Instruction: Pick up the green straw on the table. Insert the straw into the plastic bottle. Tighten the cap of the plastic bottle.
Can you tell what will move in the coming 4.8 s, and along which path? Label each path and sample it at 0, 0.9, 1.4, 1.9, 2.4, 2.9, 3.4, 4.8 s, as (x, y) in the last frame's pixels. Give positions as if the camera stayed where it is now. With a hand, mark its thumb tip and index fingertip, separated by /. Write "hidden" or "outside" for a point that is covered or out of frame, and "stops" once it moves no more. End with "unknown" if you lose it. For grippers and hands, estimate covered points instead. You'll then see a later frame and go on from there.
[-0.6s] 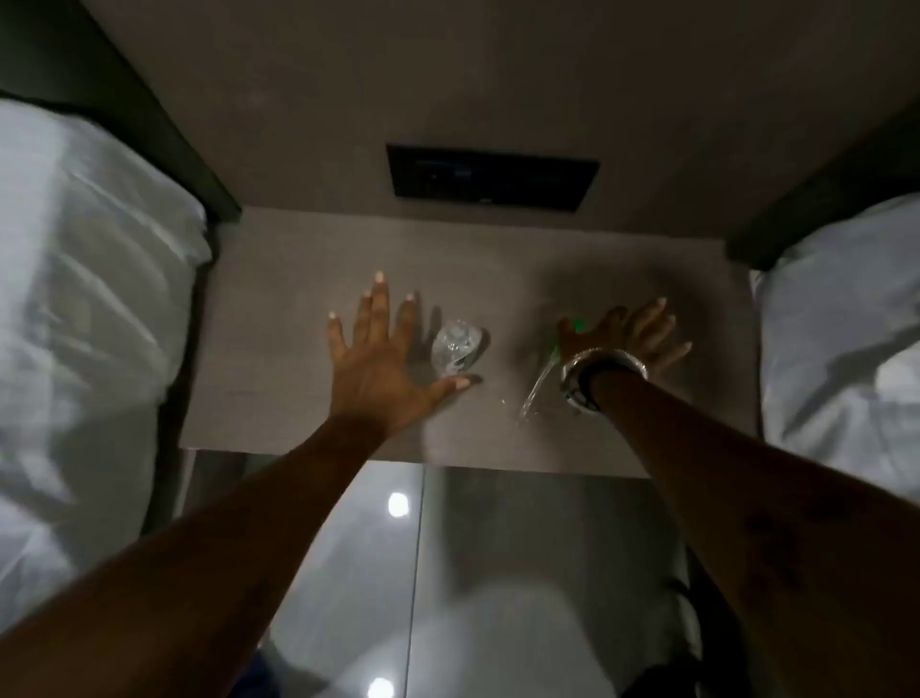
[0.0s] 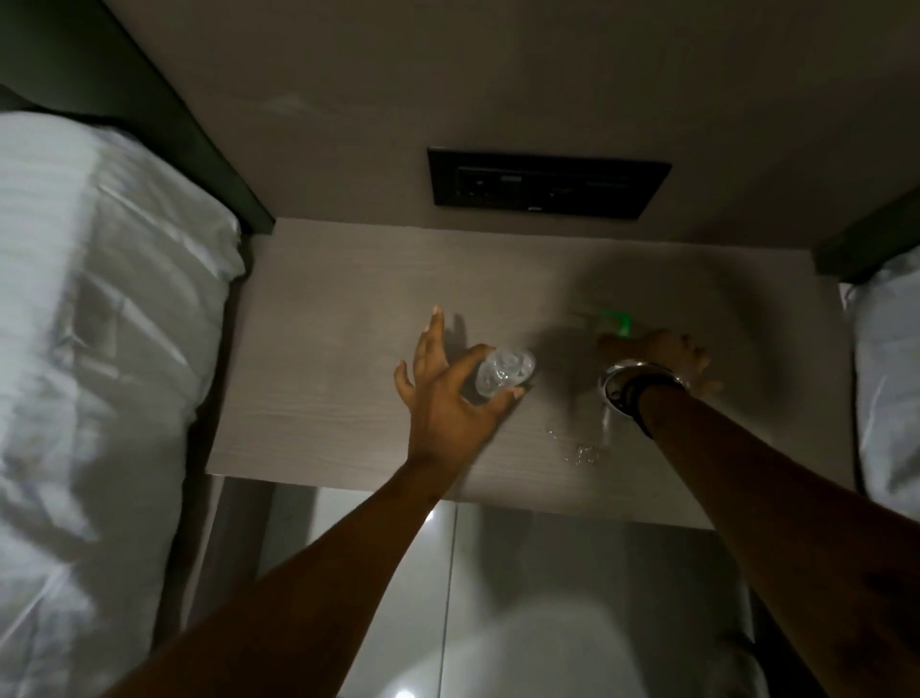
green pump cap with straw: (618, 325) (507, 350) (508, 355) (519, 351) (518, 351) (512, 352) (512, 347) (526, 348)
left hand: (528, 387)/(503, 357) (510, 392)/(499, 347) (514, 392)/(502, 353) (506, 389)/(499, 351) stops
right hand: (610, 335)/(639, 355) (503, 371)/(518, 350) (509, 375)/(516, 341) (477, 375)/(524, 336) (495, 378)/(509, 324) (479, 370)/(520, 346) (483, 377)/(505, 327) (503, 359)/(537, 336)

